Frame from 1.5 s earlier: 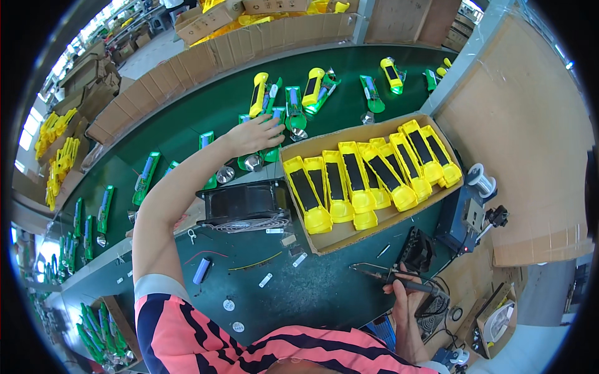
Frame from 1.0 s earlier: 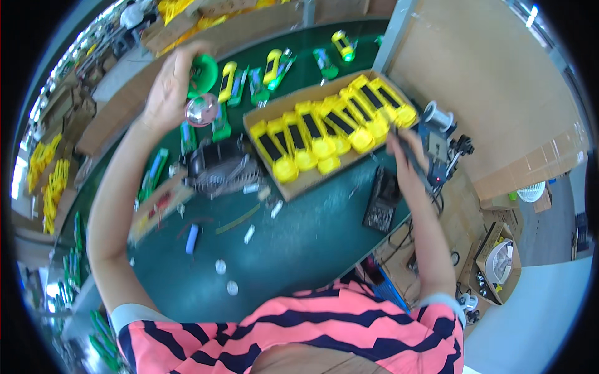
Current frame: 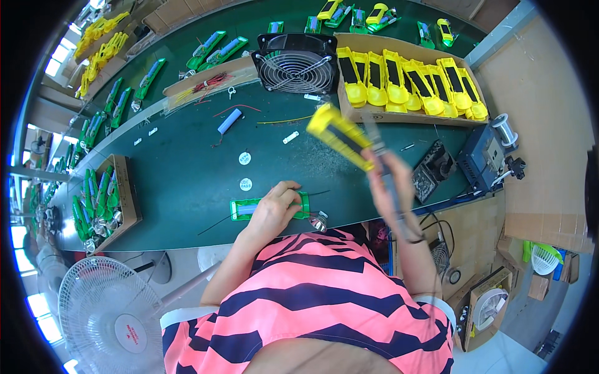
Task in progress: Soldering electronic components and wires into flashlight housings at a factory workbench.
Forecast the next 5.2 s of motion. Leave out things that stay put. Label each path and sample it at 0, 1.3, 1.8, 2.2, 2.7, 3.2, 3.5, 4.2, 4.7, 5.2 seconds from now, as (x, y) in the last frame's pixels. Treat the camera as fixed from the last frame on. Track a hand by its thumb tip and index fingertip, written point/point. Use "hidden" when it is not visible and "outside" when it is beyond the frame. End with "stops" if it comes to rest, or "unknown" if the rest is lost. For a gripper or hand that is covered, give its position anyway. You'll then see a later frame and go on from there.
soldering iron: (387, 178) (335, 186) (332, 186) (353, 200) (355, 197) (356, 194) (358, 194) (348, 186) (361, 193) (353, 185)
yellow housing with solar panel: (343, 138) (302, 190) (301, 190) (304, 190) (306, 190) (304, 190) (306, 190) (300, 185) (286, 187) (285, 186)
left hand: (296, 207)/(296, 199) (271, 189)/(271, 189) (270, 188)/(271, 190) (268, 190)/(270, 191) (266, 191)/(270, 190) (269, 190)/(271, 189) (285, 208)/(292, 203) (293, 211)/(295, 209) (292, 192)/(295, 189) (291, 190)/(294, 189)
right hand: (371, 173)/(371, 154) (327, 185)/(327, 182) (324, 185)/(324, 181) (341, 204)/(347, 191) (340, 213)/(351, 187) (342, 209)/(352, 181) (342, 209)/(352, 181) (340, 199)/(340, 173) (341, 199)/(347, 184) (343, 190)/(344, 181)

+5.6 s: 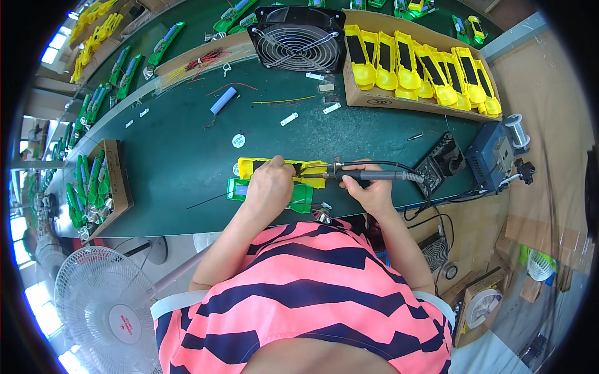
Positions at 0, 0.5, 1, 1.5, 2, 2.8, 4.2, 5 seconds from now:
soldering iron: (354, 175) (326, 188) (313, 189) (318, 184) (345, 197) (348, 199) (355, 201) (354, 200)
green flashlight housing with battery: (270, 194) (270, 194) (270, 194) (276, 190) (278, 182) stops
yellow housing with solar panel: (282, 171) (282, 171) (282, 171) (284, 165) (286, 154) stops
left hand: (286, 176)/(289, 174) (286, 175)/(288, 173) (287, 177)/(286, 176) (269, 183)/(266, 175) (283, 190)/(283, 186) (282, 187)/(282, 185) (246, 203)/(247, 190) (279, 200)/(287, 190)
right hand: (343, 179)/(343, 170) (310, 212)/(319, 172) (302, 215)/(310, 172) (307, 208)/(312, 166) (330, 202)/(332, 187) (340, 199)/(345, 188) (346, 203)/(349, 192) (345, 200)/(348, 190)

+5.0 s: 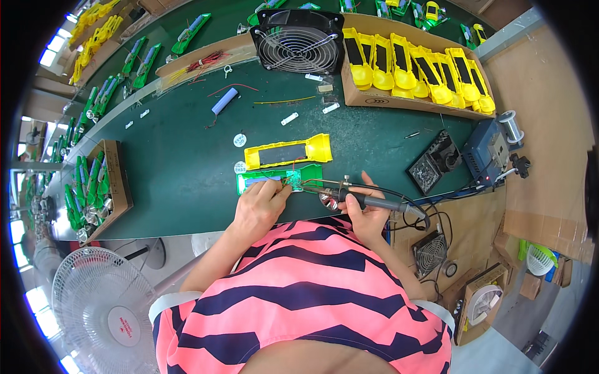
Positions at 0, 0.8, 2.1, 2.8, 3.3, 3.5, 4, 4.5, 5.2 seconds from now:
soldering iron: (354, 197) (354, 195) (422, 176) (430, 176) (484, 97) (482, 92) (479, 89) (474, 93) (339, 189)
green flashlight housing with battery: (280, 180) (280, 180) (321, 102) outside stops
yellow housing with solar panel: (287, 153) (287, 153) (310, 74) outside stops
green flashlight housing with battery: (348, 6) (348, 6) (348, 6) (367, 21) (427, 44) (301, 140) (272, 179) (277, 187) (285, 193)
yellow housing with solar panel: (463, 74) (463, 74) (463, 74) (463, 74) (463, 74) (465, 80) (456, 72) (444, 70) (310, 165)
left hand: (280, 198)/(288, 188) (280, 198)/(287, 189) (275, 119)/(256, 86) (369, 24)/(375, 22) (391, 40)/(411, 23) (300, 154)/(318, 131) (283, 195)/(278, 155) (303, 186)/(304, 179) (271, 163)/(273, 161)
right hand: (345, 198)/(348, 188) (346, 196)/(347, 186) (417, 175)/(423, 168) (426, 178)/(435, 173) (470, 102)/(485, 82) (468, 101)/(483, 78) (463, 91)/(473, 64) (445, 86)/(454, 71) (331, 186)/(333, 174)

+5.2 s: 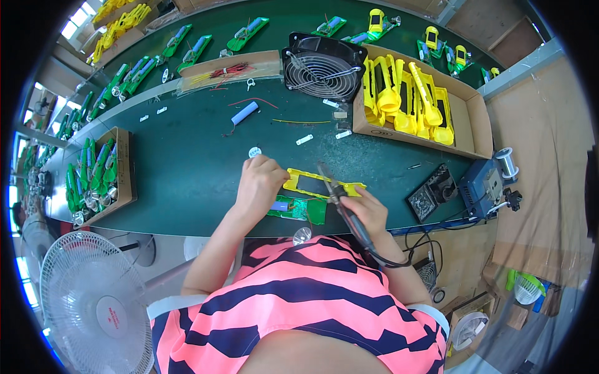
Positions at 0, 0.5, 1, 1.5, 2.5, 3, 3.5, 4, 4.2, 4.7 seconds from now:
soldering iron: (344, 210) (351, 187) (350, 189) (366, 203) (368, 201) (355, 193) (370, 181) (370, 184) (377, 195) (342, 202)
green flashlight housing with battery: (291, 208) (291, 208) (291, 208) (291, 208) (291, 203) (304, 200) (314, 194) stops
yellow housing with solar panel: (320, 185) (317, 187) (317, 187) (324, 190) (322, 189) (303, 183) stops
left hand: (283, 179)/(285, 178) (289, 184)/(290, 184) (287, 184)/(289, 185) (287, 182)/(290, 183) (309, 206)/(315, 195) (311, 189)/(313, 187) (310, 187)/(310, 186) stops
right hand: (337, 207)/(341, 196) (347, 185)/(345, 182) (345, 188)/(343, 184) (348, 206)/(360, 188) (350, 211)/(361, 185) (343, 201)/(354, 180) (362, 184)/(362, 177) (361, 187)/(362, 181) (366, 197)/(367, 189) (321, 226)/(335, 185)

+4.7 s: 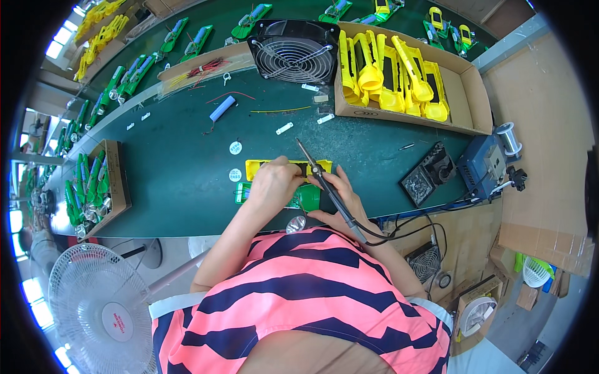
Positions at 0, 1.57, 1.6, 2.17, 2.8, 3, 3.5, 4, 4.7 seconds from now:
soldering iron: (329, 190) (353, 206) (353, 206) (357, 205) stops
left hand: (295, 178)/(292, 173) (284, 193)/(284, 192) (283, 193)/(283, 192) (283, 193)/(283, 192) (283, 193)/(283, 192) (283, 193)/(283, 191) (285, 193)/(284, 186) (250, 209)/(255, 193) (284, 201)/(291, 195)
right hand: (310, 216)/(321, 173) (342, 206)/(348, 198) (342, 207)/(347, 199) (348, 205)/(354, 195) stops

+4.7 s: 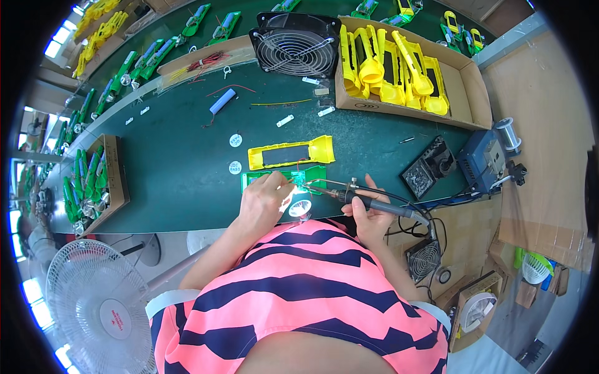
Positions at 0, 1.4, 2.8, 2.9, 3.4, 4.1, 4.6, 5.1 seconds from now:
soldering iron: (360, 199) (376, 198) (442, 132) (438, 123) (424, 96) (344, 161) (337, 178) (329, 174)
green flashlight housing with battery: (284, 180) (284, 180) (360, 1) outside stops
yellow housing with solar panel: (290, 153) (295, 153) outside outside stops
green flashlight housing with battery: (365, 8) (365, 8) (365, 8) (383, 13) outside (256, 194) stops
yellow housing with solar panel: (413, 64) (413, 64) (413, 64) (413, 64) (415, 65) (308, 146) (295, 163) (286, 177)
left hand: (284, 194)/(291, 188) (270, 168)/(274, 156) (349, 14)/(346, 2) (374, 20)/(376, 16) (404, 18)/(449, 13) (304, 187)/(301, 177) (264, 175)/(261, 171) (262, 183)/(263, 183)
right hand: (350, 201)/(356, 191) (363, 196)/(367, 187) (429, 123)/(444, 116) (417, 116)/(440, 107) (410, 93)/(429, 79) (339, 169)/(339, 145) (332, 182)/(334, 168) (322, 176)/(323, 169)

